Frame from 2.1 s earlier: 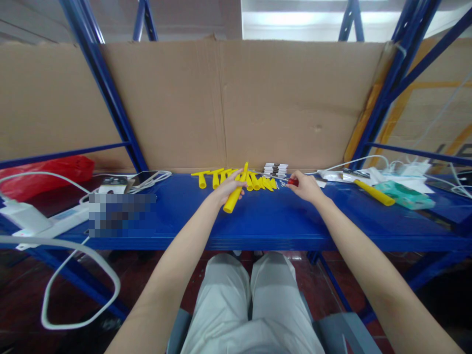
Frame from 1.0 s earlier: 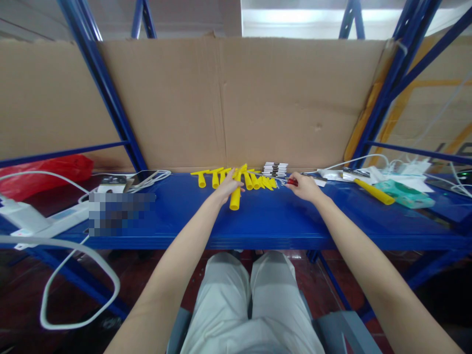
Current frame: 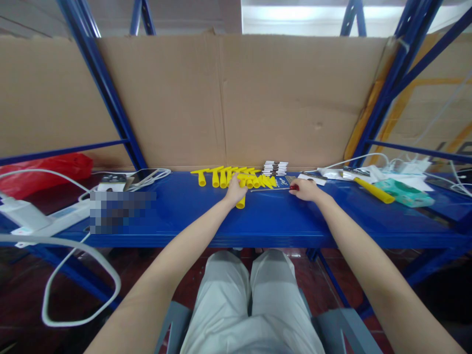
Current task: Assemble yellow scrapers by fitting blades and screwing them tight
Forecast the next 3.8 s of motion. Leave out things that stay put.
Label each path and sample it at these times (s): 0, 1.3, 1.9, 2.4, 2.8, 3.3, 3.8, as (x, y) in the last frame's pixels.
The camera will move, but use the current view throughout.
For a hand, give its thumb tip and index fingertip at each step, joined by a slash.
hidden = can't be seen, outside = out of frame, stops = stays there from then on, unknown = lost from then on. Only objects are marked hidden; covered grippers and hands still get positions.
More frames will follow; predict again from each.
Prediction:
black and white packaging card: (314, 179) (314, 179) (311, 180) (313, 173) (307, 161) (249, 158) (251, 163)
right hand: (291, 190)/(290, 190) (309, 178)/(308, 176) (311, 184)/(313, 181) (313, 178)/(313, 176) (309, 169)/(309, 163) (261, 165)/(260, 161) (266, 169)/(265, 167)

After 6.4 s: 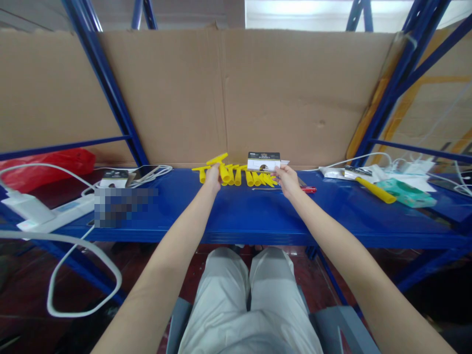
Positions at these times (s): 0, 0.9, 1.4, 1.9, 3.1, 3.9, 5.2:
yellow plastic scraper: (223, 171) (226, 170) (228, 169) hidden (270, 192) (274, 194) (265, 192)
black and white packaging card: (264, 162) (250, 170) (248, 171) (247, 172) (256, 168) (255, 173) (249, 176)
left hand: (219, 162)/(222, 162) (228, 161)/(229, 163) (233, 164)/(234, 166) unknown
right hand: (272, 165)/(275, 166) (260, 170)/(262, 172) (258, 172)/(262, 175) (256, 174)/(261, 176) (265, 167)/(268, 171) (266, 170)/(268, 171) (260, 177)/(264, 173)

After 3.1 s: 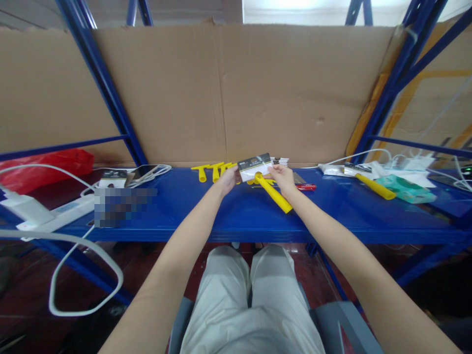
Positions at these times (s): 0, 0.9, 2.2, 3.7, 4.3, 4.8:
yellow plastic scraper: (270, 190) (273, 192) (264, 190) (269, 192) (328, 162) (369, 185)
black and white packaging card: (255, 166) (255, 171) (248, 174) (252, 168) (315, 139) (358, 159)
left hand: (241, 164)/(249, 164) (250, 174)/(249, 172) (240, 172)/(242, 165) (233, 166)/(236, 164) (237, 171)/(242, 167) (240, 175)/(245, 170)
right hand: (264, 165)/(268, 169) (265, 168)/(267, 169) (260, 175)/(264, 171) (256, 179)/(254, 176) (316, 152)/(311, 148) (359, 174)/(356, 167)

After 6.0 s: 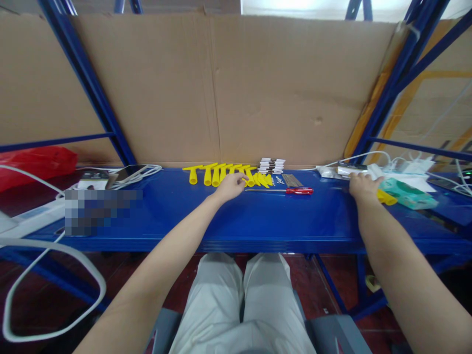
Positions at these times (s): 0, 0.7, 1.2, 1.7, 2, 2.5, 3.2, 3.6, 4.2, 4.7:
yellow plastic scraper: (379, 194) (374, 191) (366, 187) stops
yellow plastic scraper: (230, 174) (230, 174) (230, 174) (230, 174) (230, 174) (228, 171) (242, 162) (264, 168) (267, 172) (261, 176)
left hand: (242, 183)/(250, 181) (239, 183)/(247, 184) (229, 181)/(234, 181) (236, 189)/(236, 180) (237, 187)/(238, 182) (229, 172)/(231, 170) (229, 164)/(229, 164) (244, 170)/(243, 169) (250, 181)/(257, 171) (246, 185)/(253, 173)
right hand: (354, 179)/(350, 177) (347, 175)/(345, 170) (314, 157)/(311, 153) (296, 178)/(290, 176) (296, 178)/(290, 177) (295, 180)/(290, 178) (291, 174)/(288, 177) (298, 155)/(289, 170) (292, 166)/(289, 171) (279, 173)/(278, 176)

